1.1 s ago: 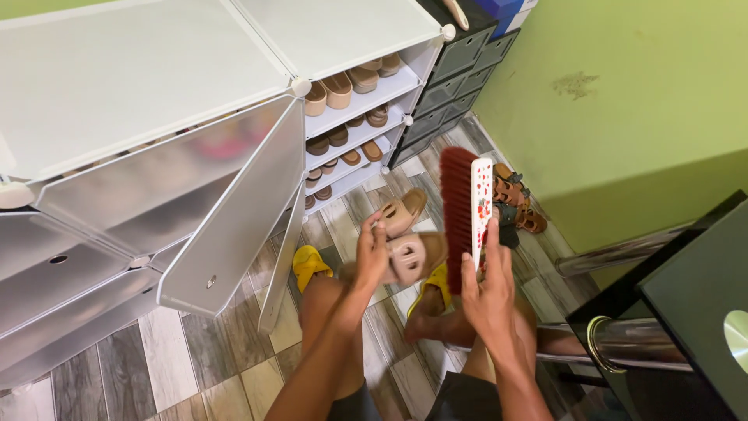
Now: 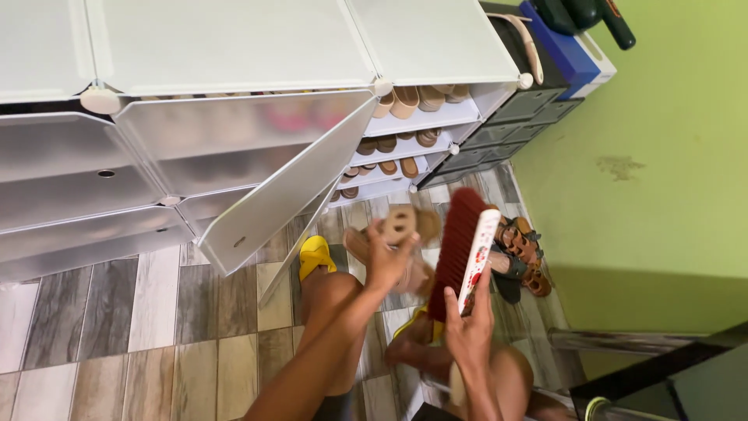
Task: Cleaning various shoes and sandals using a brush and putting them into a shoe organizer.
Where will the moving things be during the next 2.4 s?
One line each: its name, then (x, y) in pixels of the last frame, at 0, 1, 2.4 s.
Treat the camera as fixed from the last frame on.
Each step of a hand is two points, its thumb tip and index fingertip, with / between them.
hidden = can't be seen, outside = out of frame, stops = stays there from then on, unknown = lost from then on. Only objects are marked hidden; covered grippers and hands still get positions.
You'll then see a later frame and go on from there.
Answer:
white hand brush with red bristles: (466, 257) (429, 233) (461, 229)
left hand: (413, 237)/(384, 222) (413, 275)/(421, 271) (401, 275)/(413, 263)
right hand: (453, 291)/(493, 264) (449, 254)/(446, 226) (464, 257)/(467, 226)

